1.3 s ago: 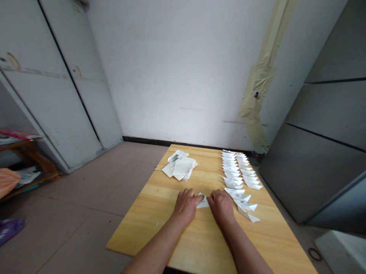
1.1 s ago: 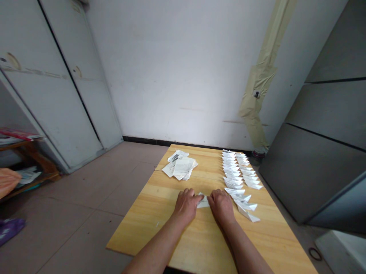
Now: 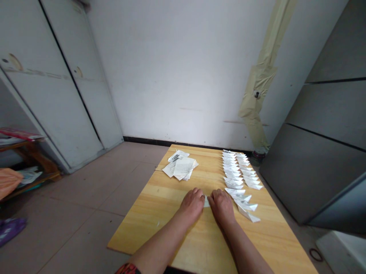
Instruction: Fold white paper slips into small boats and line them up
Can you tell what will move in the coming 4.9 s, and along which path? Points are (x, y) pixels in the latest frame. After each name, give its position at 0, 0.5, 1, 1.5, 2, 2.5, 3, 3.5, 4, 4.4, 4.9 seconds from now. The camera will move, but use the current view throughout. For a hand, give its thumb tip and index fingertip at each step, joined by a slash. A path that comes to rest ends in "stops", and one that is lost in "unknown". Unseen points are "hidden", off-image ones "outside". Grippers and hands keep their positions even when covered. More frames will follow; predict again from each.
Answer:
left hand: (202, 200)/(203, 203) (202, 202)/(204, 204) (204, 208)/(205, 203) (203, 208)/(206, 201) (204, 208)/(205, 202) (202, 211)/(206, 204) (200, 212)/(203, 205) (199, 213)/(202, 205) (199, 214)/(202, 205) (199, 213)/(202, 203) (198, 207)/(200, 209)
right hand: (211, 195)/(212, 200) (211, 195)/(212, 200) (212, 195)/(212, 198) (214, 194)/(212, 198) (211, 201)/(204, 202) (213, 202)/(206, 202) (211, 200)/(207, 201) (209, 200)/(207, 199) (215, 199)/(209, 198) (204, 203)/(199, 206) (214, 199)/(210, 206)

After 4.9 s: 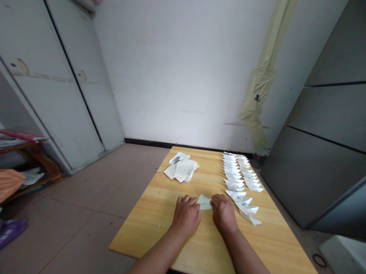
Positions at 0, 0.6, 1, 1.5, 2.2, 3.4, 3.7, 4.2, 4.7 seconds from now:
left hand: (199, 209)/(200, 212) (201, 200)/(206, 198) (201, 196)/(203, 195) (198, 200)/(202, 196) (196, 204)/(197, 209) (195, 201)/(195, 204) (195, 201)/(195, 203) stops
right hand: (214, 202)/(211, 208) (216, 202)/(211, 206) (214, 195)/(214, 187) (210, 200)/(207, 205) (209, 209)/(207, 213) (212, 202)/(211, 209) stops

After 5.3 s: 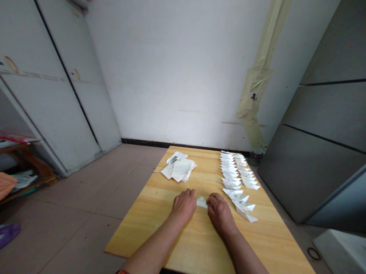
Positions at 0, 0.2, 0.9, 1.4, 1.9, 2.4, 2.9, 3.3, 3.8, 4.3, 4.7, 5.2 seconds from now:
left hand: (193, 198)/(194, 198) (192, 198)/(194, 198) (198, 209)/(199, 212) (199, 210)/(200, 212) (199, 214)/(202, 208) (198, 215)/(203, 207) (191, 222)/(195, 210) (194, 210)/(199, 205) (195, 202)/(196, 207) (193, 199)/(195, 203) (197, 199)/(200, 194) (203, 200)/(202, 188)
right hand: (212, 205)/(207, 207) (212, 207)/(207, 208) (214, 204)/(210, 210) (208, 212)/(202, 209) (215, 209)/(210, 212) (204, 210)/(199, 209) (205, 210)/(200, 207) (206, 210)/(200, 207) (206, 207)/(200, 204) (203, 202)/(201, 206) (203, 198)/(201, 204) (206, 198)/(203, 201)

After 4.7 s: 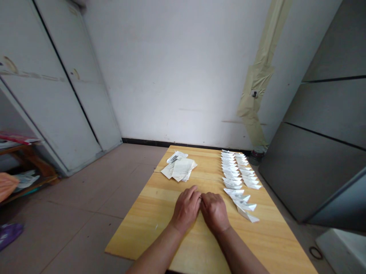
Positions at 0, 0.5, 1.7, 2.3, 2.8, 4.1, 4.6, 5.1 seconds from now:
left hand: (197, 199)/(201, 194) (204, 200)/(203, 188) (198, 203)/(203, 199) (200, 201)/(201, 198) (204, 198)/(203, 198) (199, 198)/(195, 190) (200, 200)/(197, 191) (201, 201)/(198, 191)
right hand: (203, 198)/(202, 204) (206, 198)/(204, 201) (208, 201)/(201, 197) (206, 202)/(198, 200) (207, 200)/(203, 203) (207, 204)/(199, 205) (204, 202)/(205, 193) (203, 204)/(204, 195)

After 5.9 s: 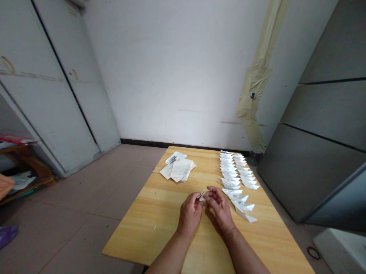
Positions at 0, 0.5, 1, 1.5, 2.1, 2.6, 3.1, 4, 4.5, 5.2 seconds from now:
left hand: (203, 202)/(203, 196) (200, 196)/(198, 193) (201, 202)/(200, 196) (199, 199)/(199, 201) (198, 201)/(198, 202) (198, 202)/(198, 204) (200, 204)/(201, 205) (200, 199)/(196, 196) (201, 200)/(196, 192) (200, 203)/(195, 190)
right hand: (207, 196)/(208, 189) (203, 198)/(203, 192) (205, 200)/(206, 189) (205, 201)/(207, 189) (206, 201)/(206, 189) (202, 201)/(203, 192) (205, 201)/(203, 192) (201, 203)/(203, 191) (201, 203)/(204, 195) (202, 201)/(204, 197)

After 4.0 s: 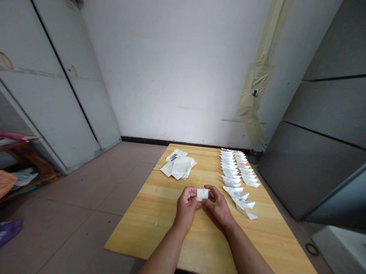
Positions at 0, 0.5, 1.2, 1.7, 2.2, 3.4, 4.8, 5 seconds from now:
white folded paper slip: (202, 195) (202, 194) (200, 195) (204, 201) (205, 202) (201, 195) (200, 199) (201, 201)
left hand: (201, 196)/(197, 193) (202, 197)/(197, 189) (201, 200)/(196, 187) (202, 205)/(203, 189) (203, 204)/(201, 186) (200, 196)/(195, 182) (201, 198)/(200, 200) (202, 198)/(199, 203)
right hand: (202, 200)/(204, 188) (202, 200)/(205, 192) (202, 198)/(204, 194) (204, 196)/(205, 199) (203, 196)/(204, 199) (200, 201)/(198, 205) (203, 197)/(206, 204) (203, 196)/(206, 202)

